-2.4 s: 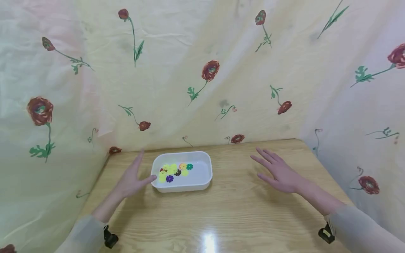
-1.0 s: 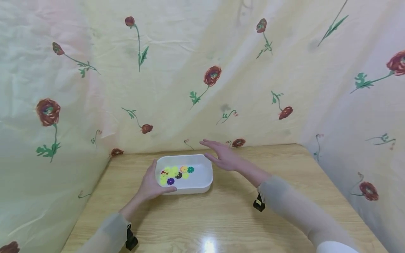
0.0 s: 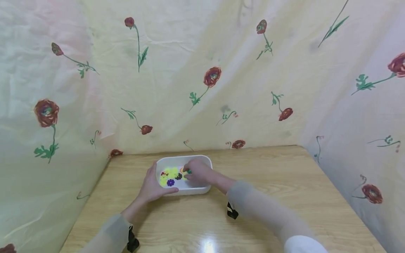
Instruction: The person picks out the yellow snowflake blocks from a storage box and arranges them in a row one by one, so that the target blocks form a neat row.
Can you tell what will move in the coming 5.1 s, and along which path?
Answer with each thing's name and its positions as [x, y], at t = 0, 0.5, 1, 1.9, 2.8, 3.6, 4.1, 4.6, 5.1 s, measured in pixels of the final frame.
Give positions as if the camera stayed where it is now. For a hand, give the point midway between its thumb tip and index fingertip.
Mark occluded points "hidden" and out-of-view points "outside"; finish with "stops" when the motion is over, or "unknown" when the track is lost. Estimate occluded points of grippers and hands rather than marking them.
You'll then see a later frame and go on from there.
yellow snowflake block: [185, 176] [186, 177] [186, 177] [203, 151] [221, 157] [221, 168] [221, 171] stops
right hand: [190, 175] [192, 182] [193, 181] [208, 153] [225, 158] [226, 170] [227, 172] [227, 173] [226, 165]

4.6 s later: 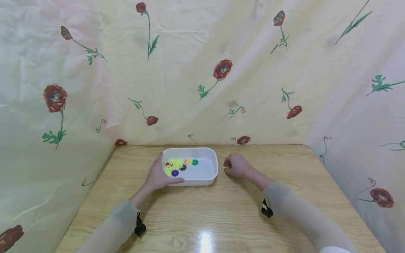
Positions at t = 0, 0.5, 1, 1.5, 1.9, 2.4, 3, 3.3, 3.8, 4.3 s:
yellow snowflake block: [188, 162] [188, 162] [188, 162] [188, 162] [188, 162] [188, 162] [189, 163] [189, 165] [193, 161] [212, 148]
right hand: [232, 168] [231, 161] [225, 152] [211, 149] [201, 153] [192, 163] [195, 166] [195, 166] [197, 163] [217, 150]

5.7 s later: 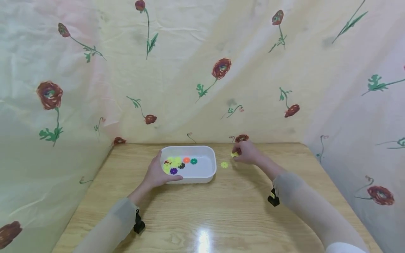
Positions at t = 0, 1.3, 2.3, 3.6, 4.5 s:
yellow snowflake block: [234, 155] [234, 163] stops
right hand: [240, 156] [240, 164] [236, 153] [192, 158] [185, 167]

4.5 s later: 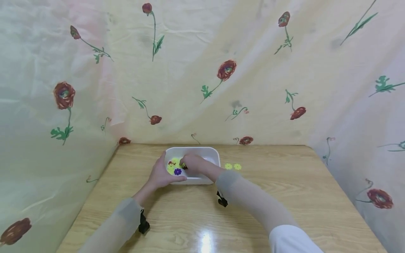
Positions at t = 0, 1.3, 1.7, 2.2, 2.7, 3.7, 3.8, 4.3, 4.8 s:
yellow snowflake block: [182, 164] [210, 151] [225, 146] [239, 151] [247, 162] [247, 168] stops
right hand: [189, 167] [214, 153] [230, 149] [243, 154] [253, 163] [254, 169] [254, 169] [254, 169] [252, 164]

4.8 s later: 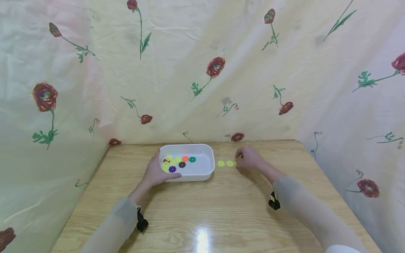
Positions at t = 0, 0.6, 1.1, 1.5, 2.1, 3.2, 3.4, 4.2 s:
right hand: [243, 160] [228, 147] [209, 147] [196, 150] [187, 157] [183, 163] [184, 163] [186, 161]

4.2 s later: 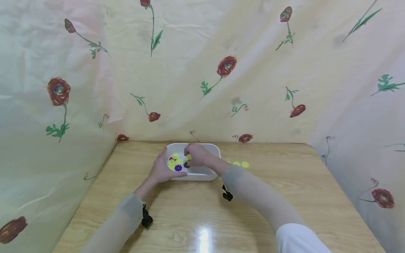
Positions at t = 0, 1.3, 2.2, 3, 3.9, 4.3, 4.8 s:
yellow snowflake block: [188, 157] [220, 142] [238, 147] [249, 155] [255, 163] stops
right hand: [193, 160] [225, 144] [244, 148] [254, 156] [261, 165] stops

